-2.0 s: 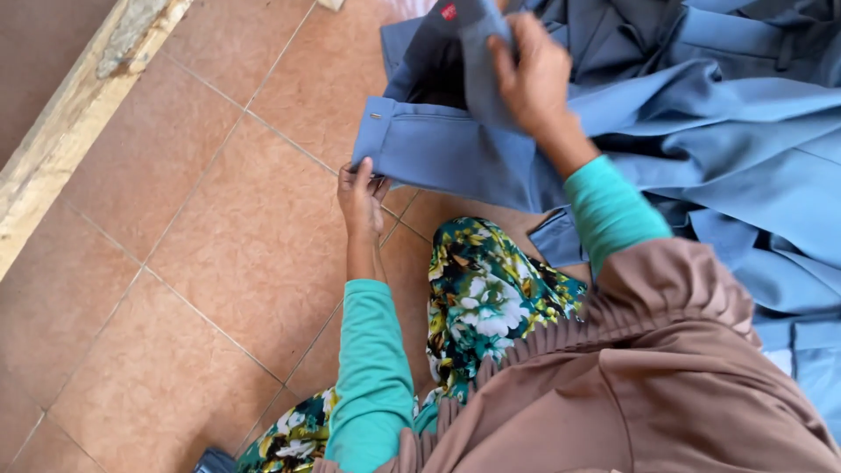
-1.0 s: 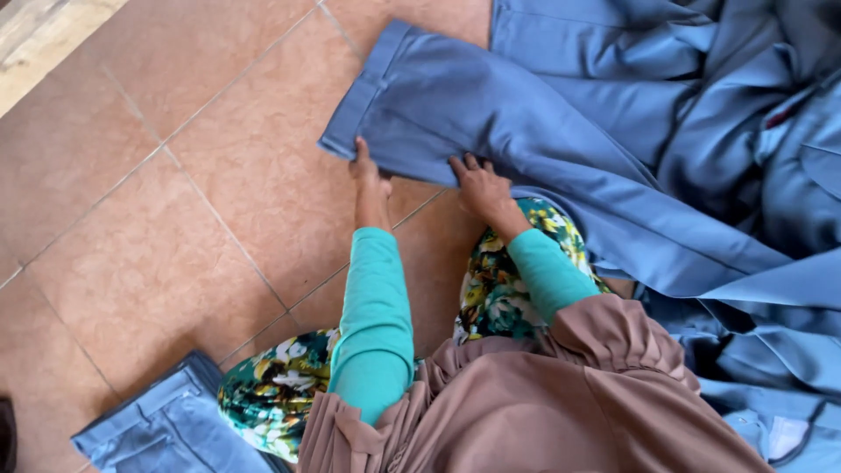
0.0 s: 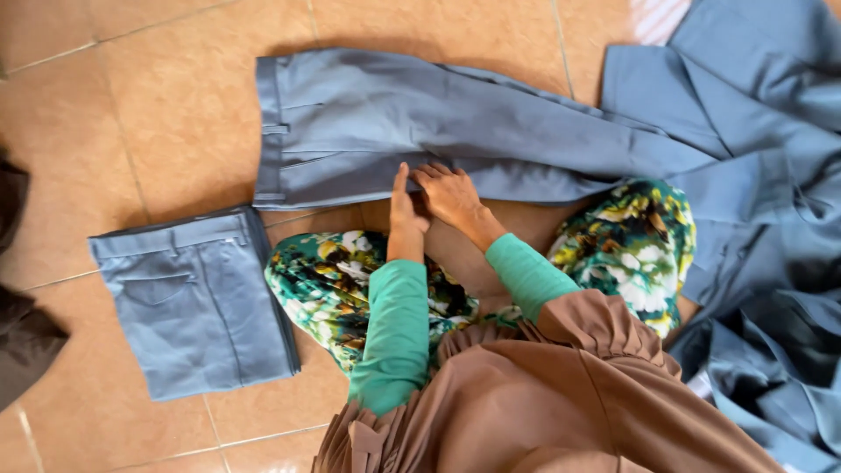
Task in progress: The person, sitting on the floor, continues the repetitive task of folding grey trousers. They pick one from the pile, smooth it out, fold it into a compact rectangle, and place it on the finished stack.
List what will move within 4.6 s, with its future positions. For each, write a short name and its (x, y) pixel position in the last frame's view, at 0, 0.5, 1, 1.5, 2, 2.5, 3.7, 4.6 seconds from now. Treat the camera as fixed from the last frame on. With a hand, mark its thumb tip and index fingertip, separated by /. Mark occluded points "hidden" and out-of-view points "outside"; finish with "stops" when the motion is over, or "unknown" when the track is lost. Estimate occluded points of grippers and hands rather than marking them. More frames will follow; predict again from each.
grey-blue trousers: (453, 131) (440, 138) (409, 143) (407, 141) (410, 148) (408, 145) (417, 144) (417, 144)
left hand: (394, 158)/(406, 170) (267, 158)/(291, 154) (232, 189)/(250, 191) (377, 167)/(365, 155) (398, 101)/(394, 96) (381, 88)/(376, 88) (431, 132)/(425, 106) (425, 138)/(411, 114)
right hand: (425, 188)/(413, 174) (487, 191)/(475, 178) (521, 193)/(503, 169) (572, 154)/(565, 139) (590, 163)/(620, 149) (583, 167)/(603, 149) (547, 128)/(563, 99) (548, 125)/(560, 98)

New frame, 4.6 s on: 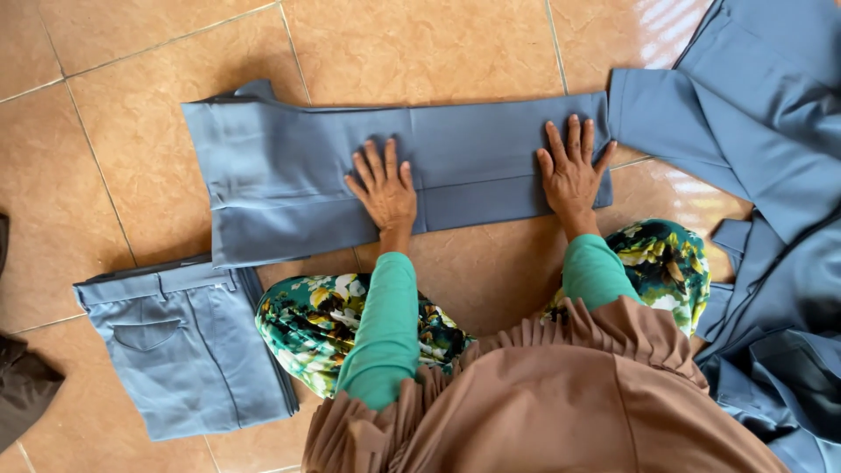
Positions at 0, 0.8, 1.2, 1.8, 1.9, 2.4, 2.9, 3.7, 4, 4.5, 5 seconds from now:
grey-blue trousers: (401, 171) (407, 164) (408, 159) (425, 175) (418, 169) (410, 165) (409, 170) (409, 170) (413, 160) (463, 175) (444, 182)
left hand: (410, 163)/(393, 140) (432, 190)/(419, 168) (427, 187)/(418, 170) (570, 167)/(580, 177) (522, 158)/(534, 154) (432, 158)/(419, 141) (477, 179)/(471, 153) (446, 165)/(432, 139) (454, 212)/(427, 185) (496, 225)/(474, 192) (431, 203)/(446, 195)
right hand: (537, 151)/(548, 122) (577, 160)/(622, 137) (576, 150)/(601, 126) (579, 142)/(665, 16) (526, 148)/(571, 59) (537, 155)/(546, 132) (497, 168)/(507, 142) (564, 141)/(575, 116) (585, 157)/(604, 149) (650, 128)/(681, 141) (425, 182)/(437, 166)

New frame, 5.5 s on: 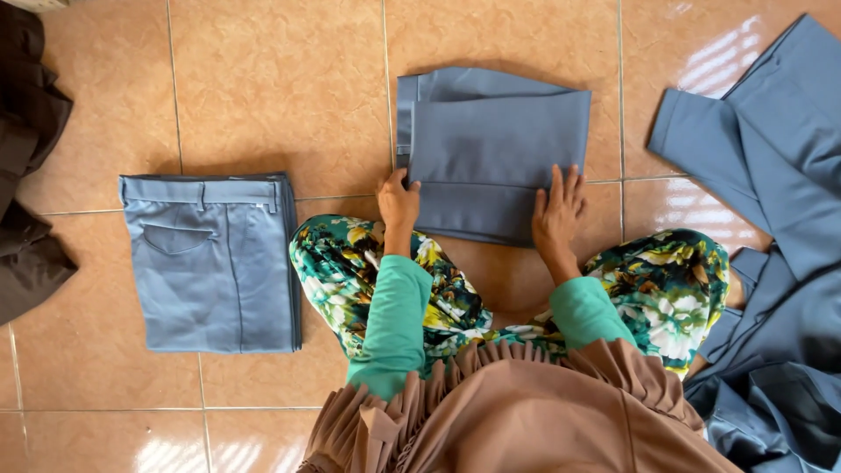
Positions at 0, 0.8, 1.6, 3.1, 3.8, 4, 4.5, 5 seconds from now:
grey-blue trousers: (493, 158) (499, 152) (499, 152) (500, 157) (468, 155) (467, 155) (473, 167) (271, 181)
left hand: (420, 184)/(404, 173) (421, 192)/(407, 177) (450, 171)/(442, 147) (465, 190)/(432, 190) (528, 204)/(519, 237) (512, 229)/(496, 248) (481, 217)/(463, 204) (216, 268)/(216, 253)
right hand: (542, 190)/(556, 164) (528, 173)/(537, 146) (480, 159)/(485, 130) (524, 245)/(540, 185) (514, 202)/(521, 197) (511, 199)/(518, 195) (542, 135)/(540, 132) (299, 76)/(295, 44)

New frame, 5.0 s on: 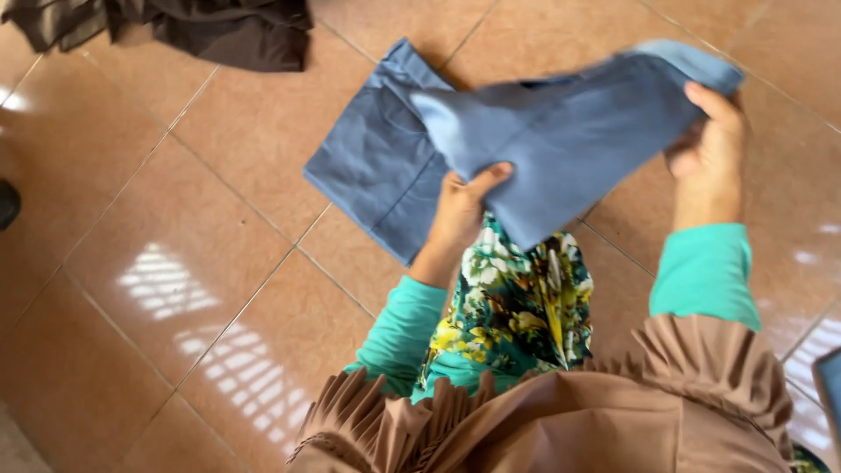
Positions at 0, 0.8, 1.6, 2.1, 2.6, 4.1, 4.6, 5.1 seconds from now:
grey-blue trousers: (572, 142) (405, 156) (408, 160) (408, 160) (408, 160) hidden hidden hidden
left hand: (510, 171)/(506, 160) (383, 228)/(360, 220) (440, 191)/(415, 171) (506, 170)/(482, 144) (571, 181)/(556, 150) outside outside outside
right hand: (685, 91)/(703, 67) (480, 158)/(507, 139) (453, 173)/(462, 137) (534, 165)/(557, 133) (605, 193)/(639, 168) outside outside outside

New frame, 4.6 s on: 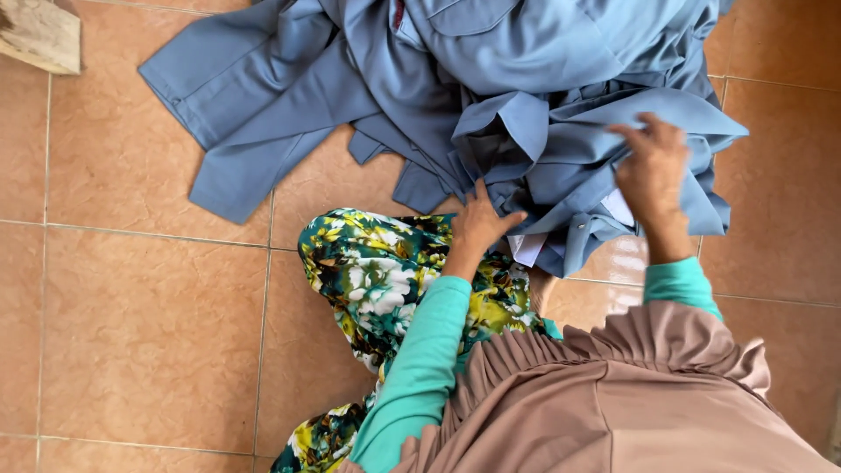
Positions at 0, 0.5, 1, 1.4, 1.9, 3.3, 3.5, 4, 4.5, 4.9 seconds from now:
grey-blue trousers with white pocket lining: (591, 177) (551, 180) (486, 165) (453, 174) (408, 203) (406, 165) (398, 143) (411, 184) (405, 201) (374, 219)
left hand: (524, 210)/(480, 181) (427, 171)/(426, 154) (435, 218)/(397, 199) (396, 193)/(379, 194) (408, 247)/(423, 234) (456, 196)/(461, 182) (432, 248)/(430, 198) (358, 222)/(344, 235) (358, 231)/(348, 225) (304, 227)/(295, 221)
right hand: (631, 157)/(611, 132) (596, 152)/(578, 146) (535, 89)/(519, 80) (513, 63)/(492, 57) (446, 102)/(441, 80) (476, 51)/(472, 42) outside (433, 41)/(424, 20) (474, 99)/(487, 97) (334, 259)/(318, 230)

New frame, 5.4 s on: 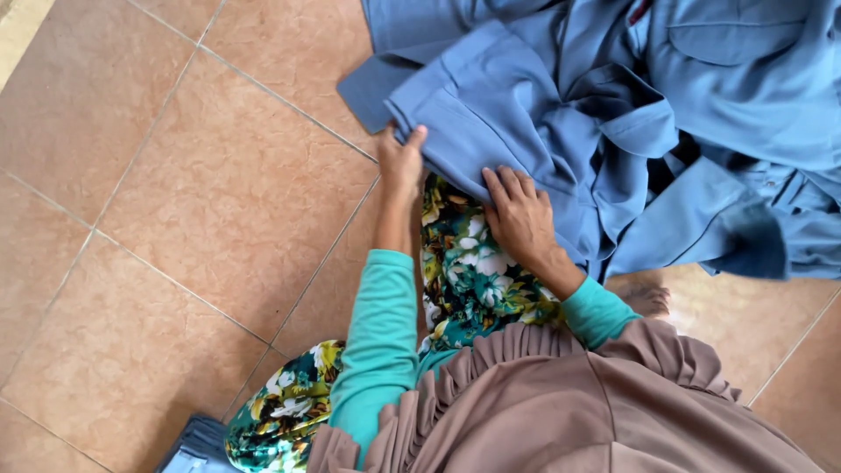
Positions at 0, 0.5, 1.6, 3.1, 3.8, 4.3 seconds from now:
grey-blue trousers with white pocket lining: (578, 171) (481, 134) (301, 215) (242, 276) (257, 256) (260, 241)
left hand: (422, 129)/(403, 119) (280, 189)/(265, 195) (250, 286)/(290, 276) (314, 273)/(302, 265) (295, 246)/(288, 248) (281, 197)/(263, 206)
right hand: (483, 205)/(484, 169) (386, 193)/(363, 171) (326, 268)/(316, 269) (363, 127)/(350, 149) (376, 141)/(363, 117) (372, 130)/(344, 112)

